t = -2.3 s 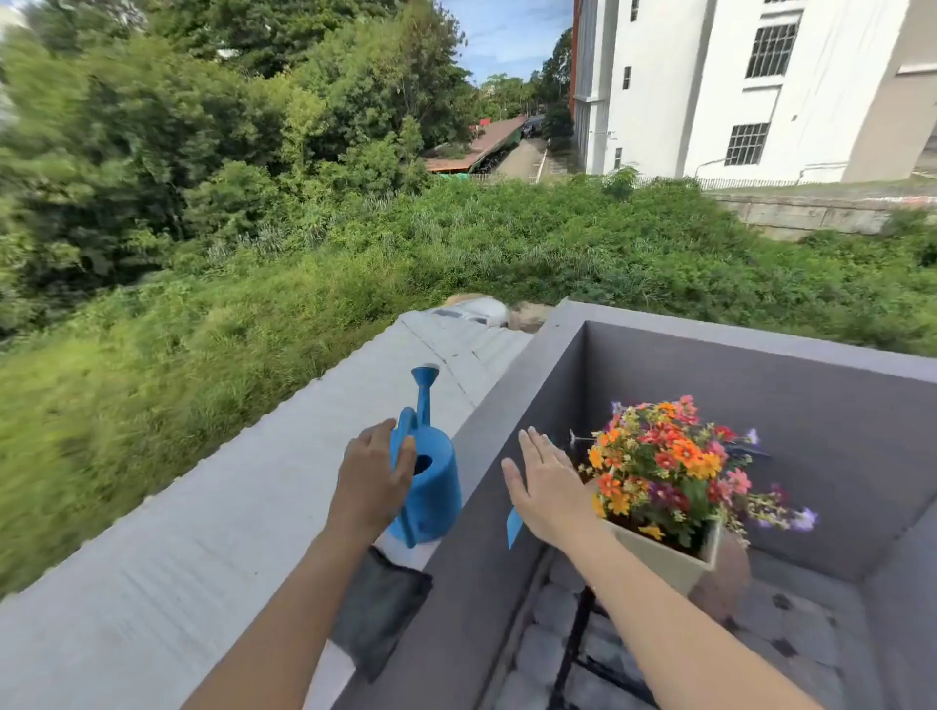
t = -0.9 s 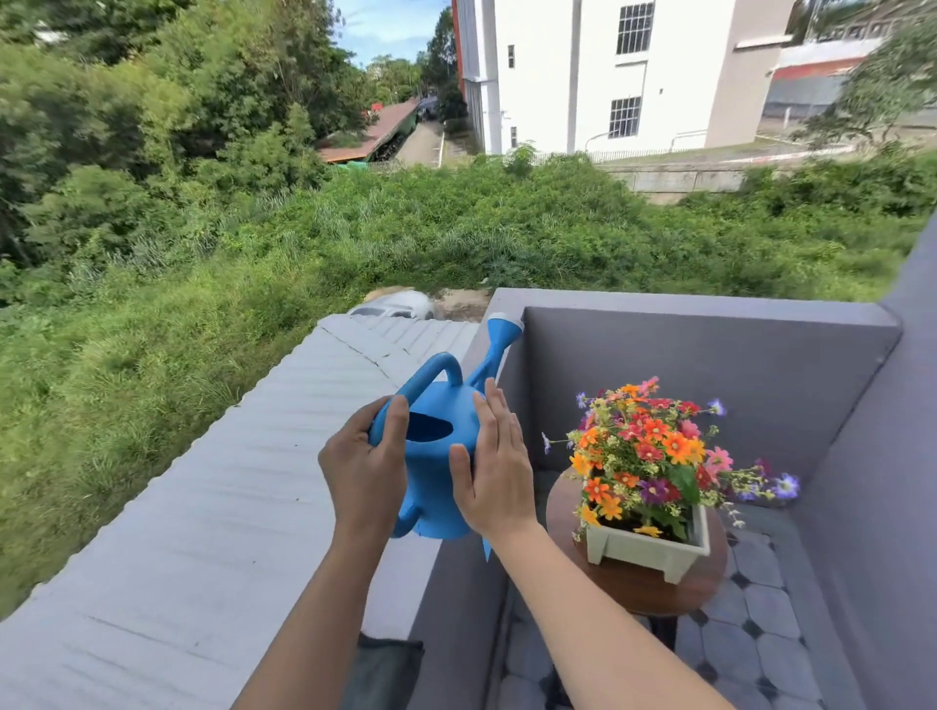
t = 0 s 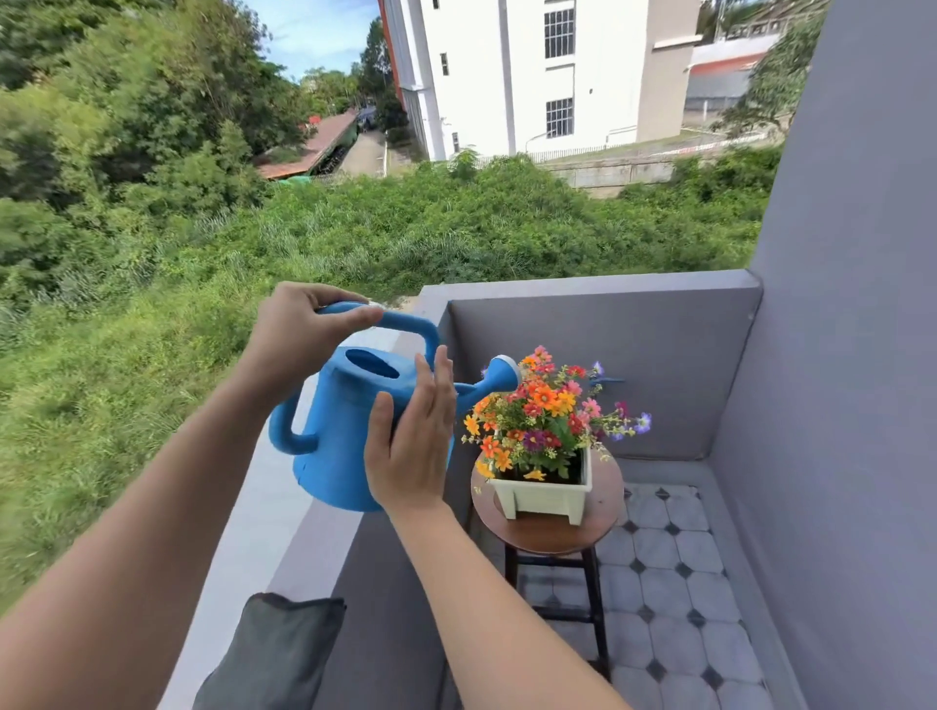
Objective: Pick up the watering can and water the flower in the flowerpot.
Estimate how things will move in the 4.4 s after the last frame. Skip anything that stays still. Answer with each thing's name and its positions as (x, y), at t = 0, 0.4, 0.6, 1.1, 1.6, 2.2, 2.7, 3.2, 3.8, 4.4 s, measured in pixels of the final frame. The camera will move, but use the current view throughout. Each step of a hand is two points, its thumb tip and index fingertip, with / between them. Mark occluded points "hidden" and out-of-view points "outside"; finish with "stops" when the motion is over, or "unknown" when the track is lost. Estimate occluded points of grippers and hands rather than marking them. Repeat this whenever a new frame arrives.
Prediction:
blue watering can: (359, 427) (317, 444) (318, 442) (312, 417) (312, 423) (305, 421) (325, 390) (320, 414) (319, 375) (358, 375)
left hand: (382, 304)/(373, 308) (369, 317)/(355, 322) (383, 324)/(369, 324) (377, 301)/(358, 303) (383, 299)/(369, 305) (373, 304)/(358, 308) (389, 272)/(377, 276) (394, 296)/(379, 303) (374, 260)/(359, 264) (411, 259)/(394, 264)
right hand: (390, 386)/(417, 354) (345, 414)/(375, 370) (348, 414)/(380, 373) (344, 389)/(373, 352) (346, 394)/(376, 350) (341, 392)/(374, 346) (364, 358)/(397, 317) (361, 378)/(388, 335) (349, 347)/(377, 309) (388, 337)/(413, 301)

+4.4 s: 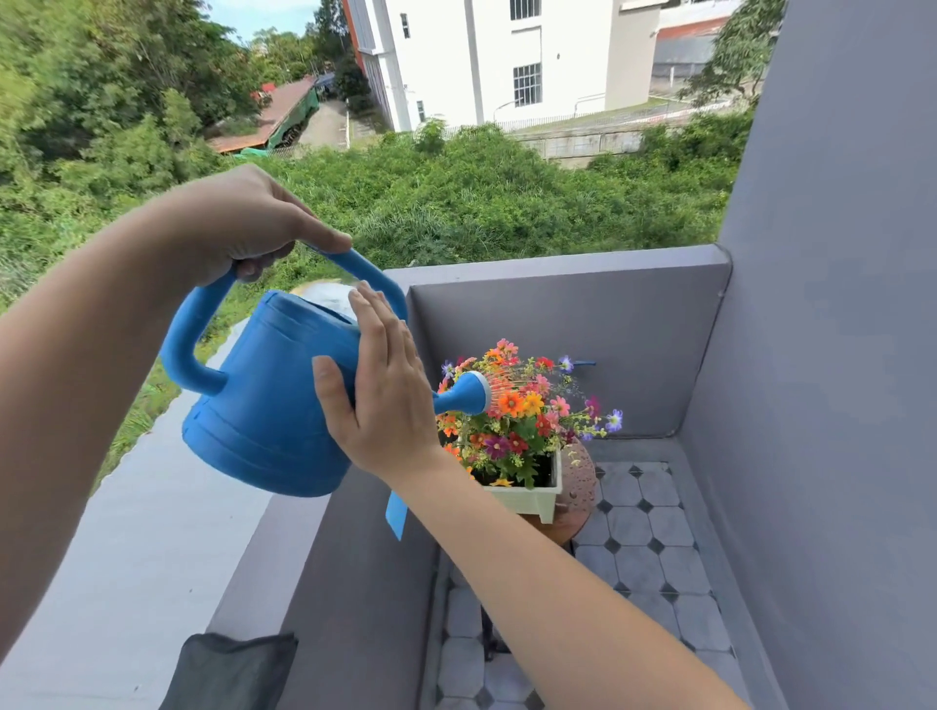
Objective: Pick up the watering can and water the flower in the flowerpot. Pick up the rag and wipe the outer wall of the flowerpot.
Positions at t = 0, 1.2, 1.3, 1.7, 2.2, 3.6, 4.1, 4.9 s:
blue watering can: (284, 395) (257, 350) (238, 366) (253, 400) (242, 392) (282, 464) (269, 489) (277, 497)
left hand: (352, 242)/(334, 249) (325, 203)/(288, 212) (319, 217)/(284, 226) (370, 239)/(343, 246) (337, 215)/(306, 219) (195, 437)/(197, 433) (218, 484)/(217, 478) (201, 648)/(177, 639)
right hand: (326, 342)/(359, 293) (309, 306)/(340, 263) (296, 317)/(332, 272) (320, 348)/(365, 295) (303, 345)/(346, 286) (279, 434)/(300, 396) (279, 473)/(292, 435) (274, 641)/(318, 583)

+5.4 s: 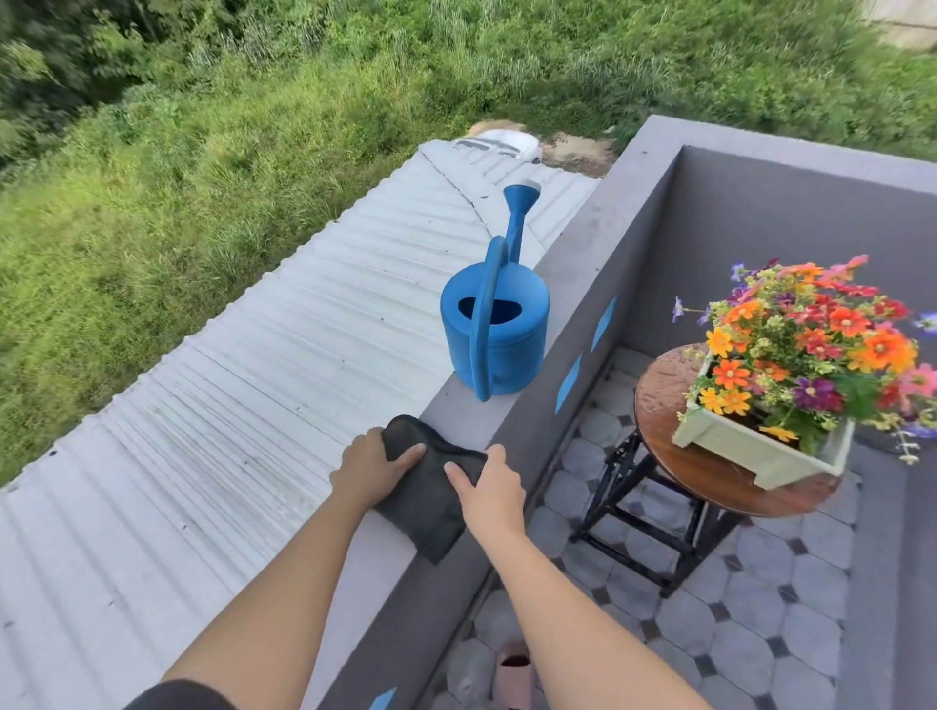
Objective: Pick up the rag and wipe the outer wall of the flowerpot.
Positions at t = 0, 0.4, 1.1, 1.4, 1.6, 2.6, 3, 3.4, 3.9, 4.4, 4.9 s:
dark rag with yellow underside: (430, 487) (501, 470) (671, 427) (686, 451) (691, 447) (768, 358) (836, 286) (918, 230) (934, 217) outside outside
pale green flowerpot with flowers: (776, 413) (776, 413) (778, 415) (769, 422) (777, 412) (831, 350) (874, 292) (920, 232) outside outside outside
left hand: (423, 444)/(387, 451) (500, 444)/(485, 440) (674, 428)/(657, 414) (700, 435)/(680, 418) (707, 425)/(689, 404) (750, 393)/(750, 354) (758, 317)/(801, 294) (842, 263)/(878, 249) (830, 260)/(872, 249) (883, 198)/(904, 157) (898, 158)/(921, 129)
right hand: (454, 458)/(479, 459) (546, 437)/(551, 438) (755, 476)/(810, 473) (752, 463)/(801, 460) (768, 455)/(813, 448) (818, 384)/(832, 381) (855, 343)/(870, 336) (898, 296)/(907, 286) outside outside outside

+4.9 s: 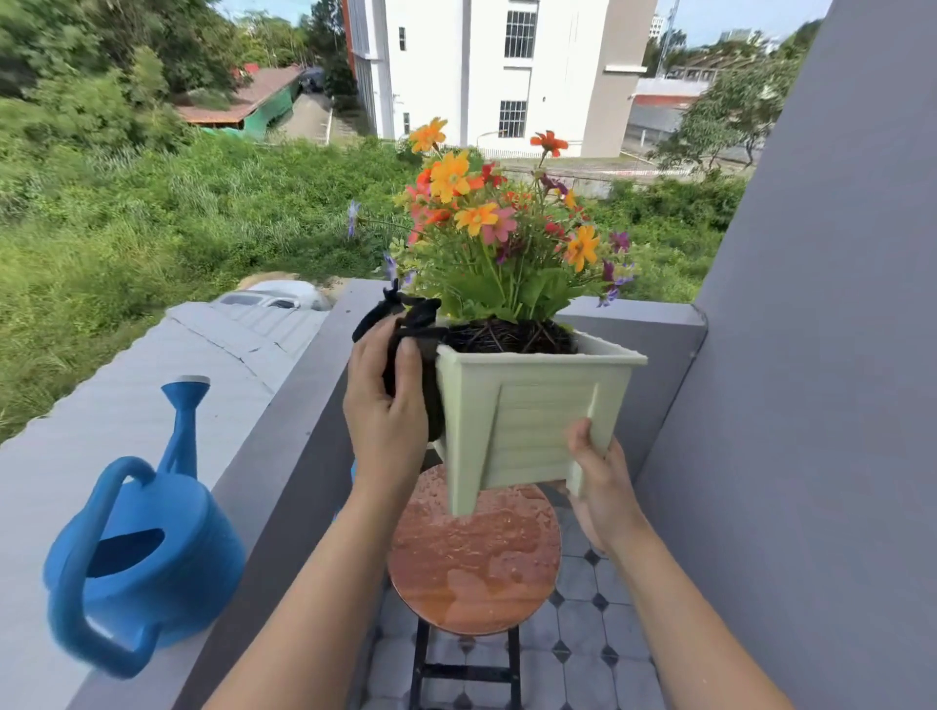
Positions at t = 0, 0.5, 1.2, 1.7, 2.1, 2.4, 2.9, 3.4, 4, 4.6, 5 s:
dark rag with yellow underside: (411, 337) (416, 324) (417, 344) (372, 367) (349, 365) (380, 360) (431, 378) (459, 323) (464, 378) (455, 376) (409, 302)
pale green flowerpot with flowers: (518, 366) (534, 367) (536, 341) (498, 325) (464, 311) (483, 315) (514, 354) (528, 342) (560, 322) stops
left hand: (406, 339)/(415, 316) (405, 326)/(413, 303) (407, 333)/(404, 324) (409, 361)/(408, 344) (391, 351)/(381, 347) (425, 359)/(401, 361) (432, 394)/(418, 353) (464, 353)/(493, 308) (451, 424)/(482, 371) (461, 409)/(458, 340) (416, 310)/(407, 257)
right hand: (571, 424)/(551, 404) (606, 430)/(570, 401) (622, 408)/(582, 380) (589, 351)/(562, 343) (569, 337)/(575, 324) (506, 382)/(544, 333) (553, 418)/(545, 384) (559, 404)/(558, 373) (610, 393)/(581, 360) (652, 430)/(583, 380) (643, 411)/(572, 374)

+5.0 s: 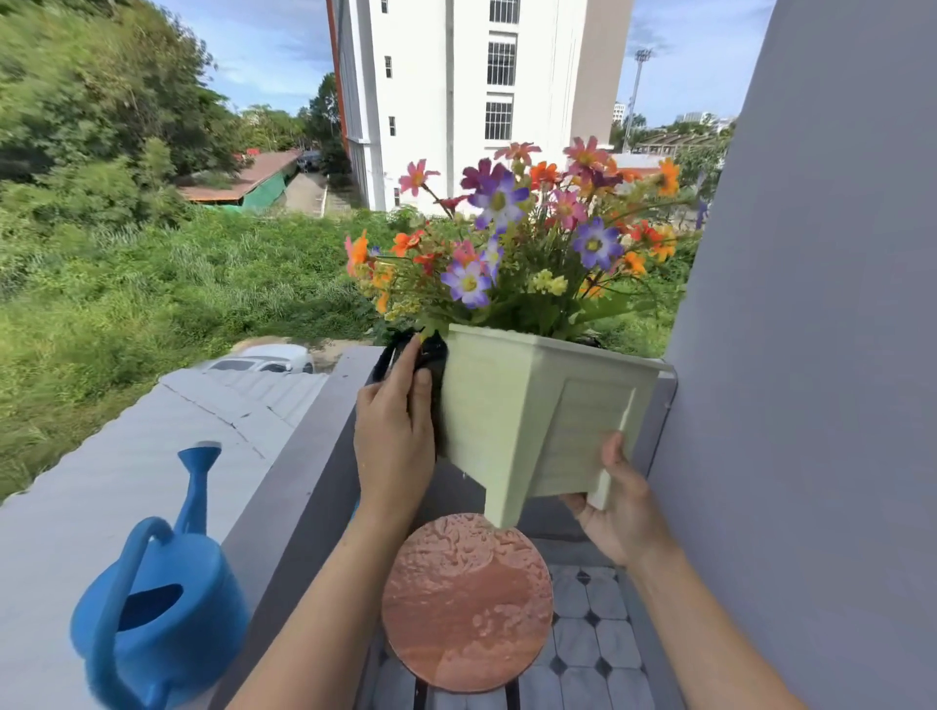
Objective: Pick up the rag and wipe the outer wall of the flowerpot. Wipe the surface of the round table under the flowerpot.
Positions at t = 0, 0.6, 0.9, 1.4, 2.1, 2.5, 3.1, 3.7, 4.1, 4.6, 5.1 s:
dark rag with yellow underside: (419, 366) (412, 374) (413, 446) (409, 397) (444, 336) (452, 329) (483, 479) (524, 518) (500, 523) (469, 574) (489, 640)
pale green flowerpot with flowers: (542, 378) (531, 384) (526, 384) (505, 343) (546, 351) (560, 348) (554, 349) (552, 380) (552, 405) (563, 427) (572, 426)
left hand: (425, 373)/(416, 330) (414, 376)/(402, 352) (465, 440)/(444, 404) (457, 403)/(428, 402) (454, 355)/(447, 308) (457, 339)/(456, 302) (462, 430)/(468, 398) (521, 472)/(497, 464) (514, 508)/(492, 477) (466, 604)/(462, 583) (506, 685)/(518, 663)
right hand: (611, 447)/(557, 421) (614, 451)/(556, 422) (629, 445)/(570, 429) (582, 372)/(561, 367) (597, 400)/(564, 390) (619, 399)/(577, 387) (616, 394)/(587, 382) (585, 419)/(592, 393) (581, 445)/(584, 437) (581, 460)/(589, 454) (585, 451)/(593, 448)

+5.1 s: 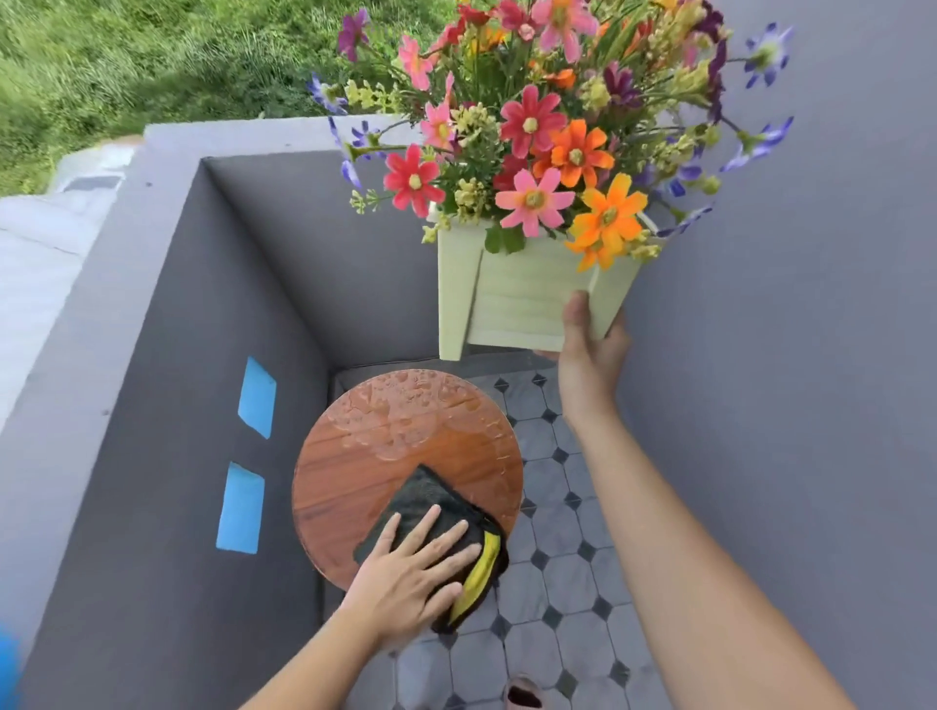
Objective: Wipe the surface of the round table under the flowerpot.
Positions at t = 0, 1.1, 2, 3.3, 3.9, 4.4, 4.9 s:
dark rag with yellow underside: (436, 542) (377, 414) (402, 560) (445, 544) stops
pale green flowerpot with flowers: (542, 239) (511, 242) (512, 215) (538, 215) (495, 275) (496, 282) (530, 260)
left hand: (464, 582)/(476, 545) (399, 406)/(376, 380) (439, 565)/(426, 564) (410, 456)/(375, 428) (466, 357)/(429, 352) (452, 363)/(422, 354) (453, 460)/(437, 420)
right hand: (567, 283)/(580, 274) (540, 274)/(552, 264) (552, 264)/(563, 251) (586, 265)/(589, 255) (539, 314)/(558, 277) (528, 345)/(519, 305) (564, 320)/(547, 294)

